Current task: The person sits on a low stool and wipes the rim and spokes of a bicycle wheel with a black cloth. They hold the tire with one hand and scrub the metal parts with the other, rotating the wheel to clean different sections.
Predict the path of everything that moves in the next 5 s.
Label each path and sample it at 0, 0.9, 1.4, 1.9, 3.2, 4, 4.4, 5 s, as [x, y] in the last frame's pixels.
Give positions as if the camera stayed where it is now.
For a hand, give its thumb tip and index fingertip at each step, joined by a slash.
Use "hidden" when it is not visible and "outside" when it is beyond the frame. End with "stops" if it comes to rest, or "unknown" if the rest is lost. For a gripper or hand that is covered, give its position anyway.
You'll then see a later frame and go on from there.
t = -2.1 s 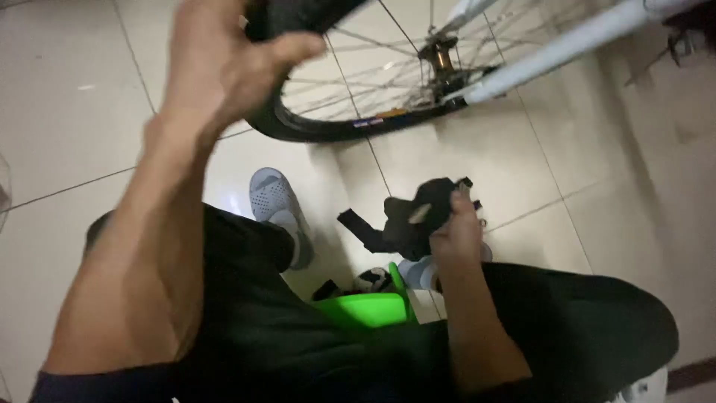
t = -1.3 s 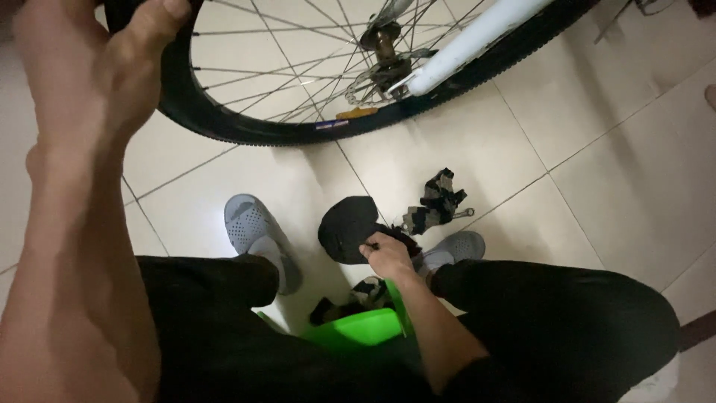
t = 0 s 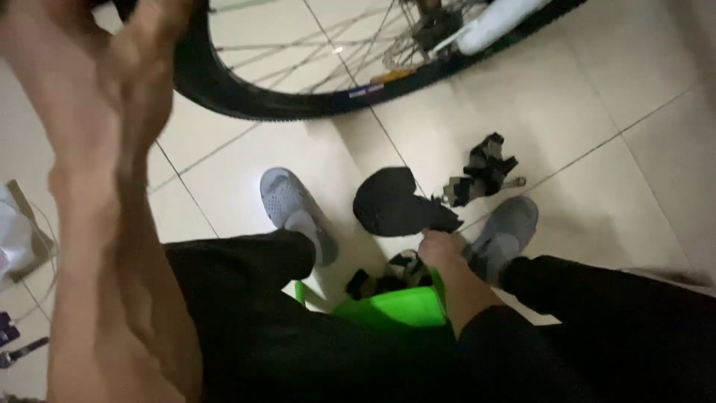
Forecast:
black cloth: [394, 205] [372, 202] [425, 14] outside outside outside outside outside
bicycle wheel with knobby tire: [431, 13] outside outside outside outside outside outside outside
left hand: outside outside outside [195, 15]/outside [195, 9]/outside [200, 21]/outside [192, 12]/outside [194, 16]/outside
right hand: [429, 243]/[424, 231] [383, 209]/[383, 192] [408, 38]/outside [321, 19]/[403, 4] [352, 51]/outside outside outside outside

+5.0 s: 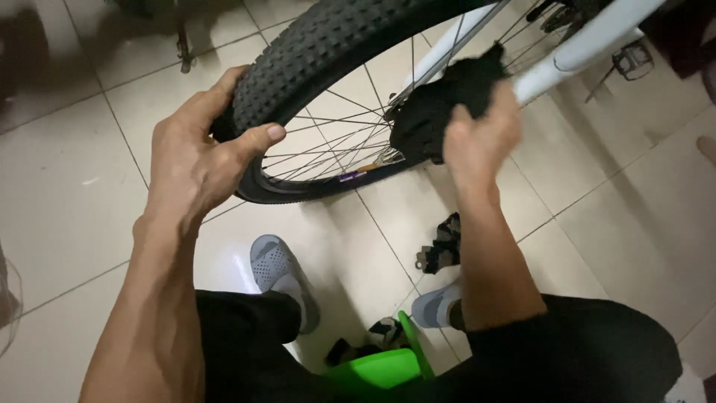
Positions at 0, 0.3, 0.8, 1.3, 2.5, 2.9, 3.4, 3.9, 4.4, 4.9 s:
black cloth: [444, 107] [419, 159] [321, 172] [314, 181] [313, 168] [326, 210] [316, 194] [340, 174] [351, 216] [376, 258]
left hand: [273, 133]/[248, 69] [277, 132]/[254, 73] [279, 130]/[255, 73] [286, 132]/[257, 79] [287, 136]/[259, 82] [287, 135]/[259, 81] [292, 138]/[257, 76] [288, 140]/[254, 76] [270, 185]/[236, 147] [380, 63]/[348, 33]
right hand: [462, 108]/[495, 80] [415, 170]/[433, 145] [339, 161]/[344, 153] [324, 176]/[332, 164] [318, 184]/[320, 155] [334, 183]/[331, 177] [329, 174]/[326, 166] [329, 200]/[335, 181] [353, 228]/[362, 223] [378, 249]/[392, 230]

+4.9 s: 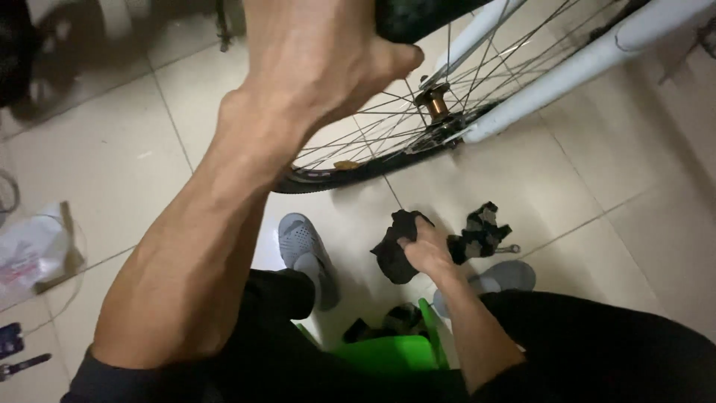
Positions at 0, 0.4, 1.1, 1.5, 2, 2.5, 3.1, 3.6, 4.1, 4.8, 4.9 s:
black cloth: [398, 245] [389, 206] [358, 183] [341, 188] [387, 132] [369, 156] [333, 171] [383, 168] [360, 172] [353, 146] [326, 181]
left hand: [395, 47]/[359, 17] [296, 128]/[222, 65] [277, 132]/[260, 112] [281, 136]/[259, 112] [279, 134]/[254, 105] [276, 132]/[257, 115] [278, 131]/[262, 122] [282, 136]/[256, 99] [273, 139]/[254, 108] [275, 139]/[256, 111] [274, 141]/[251, 112]
right hand: [401, 237]/[418, 218] [400, 195]/[424, 183] [384, 157]/[418, 167] [357, 173]/[386, 165] [368, 146]/[392, 134] [382, 145]/[395, 136] [343, 153]/[351, 147] [391, 164]/[410, 154] [389, 163]/[389, 141] [358, 165]/[354, 137] [335, 161]/[328, 130]

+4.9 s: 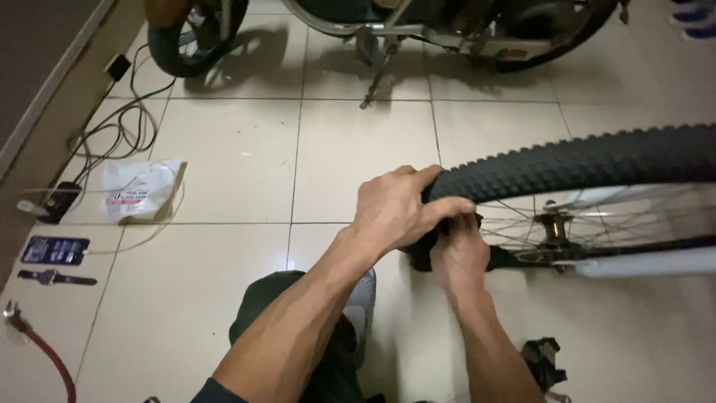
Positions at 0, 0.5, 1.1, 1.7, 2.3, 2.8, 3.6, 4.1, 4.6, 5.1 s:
black cloth: [431, 246] [476, 237] [504, 330] [493, 314] [413, 246] [488, 245] [470, 252] [477, 240] [428, 242] [452, 228]
bicycle wheel with knobby tire: [555, 229] [573, 227] [564, 233] [627, 250] [583, 236] [581, 237] [580, 239] [579, 239] [583, 239] [585, 238]
left hand: [470, 207]/[438, 174] [435, 249]/[411, 179] [413, 248]/[390, 218] [557, 206]/[518, 120] [473, 218]/[452, 185] [476, 221]/[453, 194] [478, 223]/[453, 189] [476, 221]/[453, 179] [477, 225]/[452, 186] [475, 219]/[453, 186]
right hand: [447, 234]/[453, 206] [487, 246]/[488, 233] [520, 320]/[509, 305] [501, 313]/[505, 305] [428, 233]/[431, 227] [480, 238]/[487, 246] [493, 242]/[495, 242] [470, 247]/[472, 251] [435, 245]/[437, 242] [437, 218]/[447, 233]

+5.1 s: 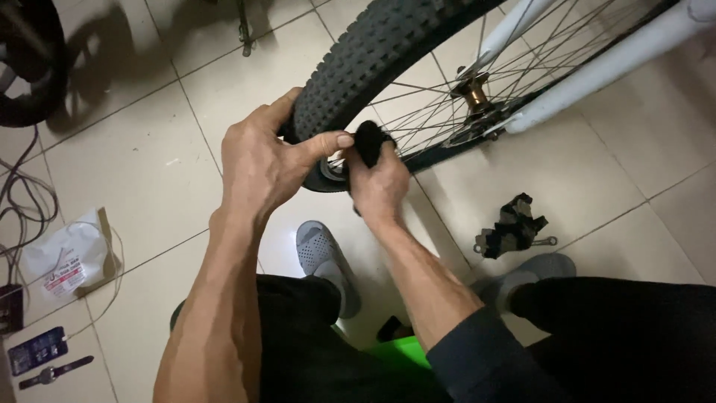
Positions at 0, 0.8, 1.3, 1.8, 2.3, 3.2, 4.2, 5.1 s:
black cloth: [368, 146] [377, 163] [382, 163] [368, 161] [358, 165] [350, 162] [351, 171] [368, 169]
left hand: [350, 135]/[321, 106] [352, 140]/[318, 105] [354, 138]/[318, 110] [351, 142]/[319, 101] [354, 134]/[324, 99] [352, 138]/[316, 91] stops
right hand: [346, 144]/[369, 153] [377, 133]/[391, 131] [383, 131]/[388, 138] [349, 152]/[363, 154] [346, 153]/[359, 143] [350, 143]/[359, 130] [341, 156]/[344, 165] [376, 146]/[372, 153]

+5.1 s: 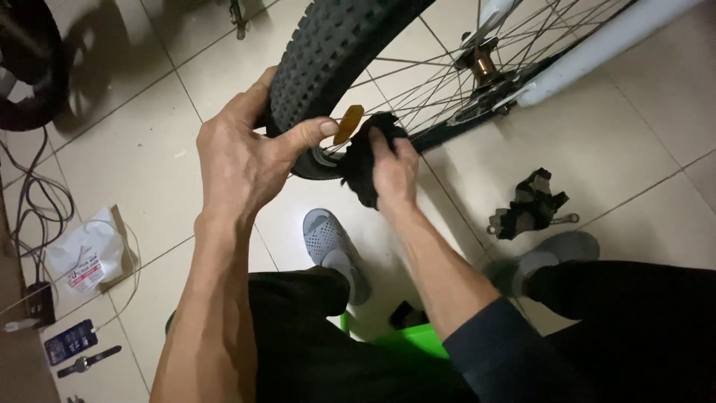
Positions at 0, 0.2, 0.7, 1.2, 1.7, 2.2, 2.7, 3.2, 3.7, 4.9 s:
black cloth: [367, 154] [379, 164] [329, 184] [391, 157] [385, 185] [366, 171] [362, 179] [390, 168] [378, 176] [351, 171]
bicycle wheel with knobby tire: [483, 65] [482, 67] [481, 66] [484, 63] [472, 71] [464, 68] [465, 64] [476, 58] [466, 52] [475, 41]
left hand: [333, 120]/[296, 74] [334, 122]/[300, 79] [333, 125]/[297, 72] [335, 128]/[295, 73] [335, 127]/[297, 76] [332, 133]/[300, 86] [332, 135]/[295, 81] [331, 130]/[287, 69] [332, 139]/[293, 73] [331, 127]/[247, 50]
right hand: [374, 129]/[371, 137] [401, 115]/[424, 129] [329, 153]/[333, 171] [410, 118]/[425, 131] [399, 159]/[398, 152] [374, 163]/[375, 170] [369, 165]/[367, 169] [400, 142]/[409, 146] [379, 155]/[381, 164] [352, 149]/[350, 155]

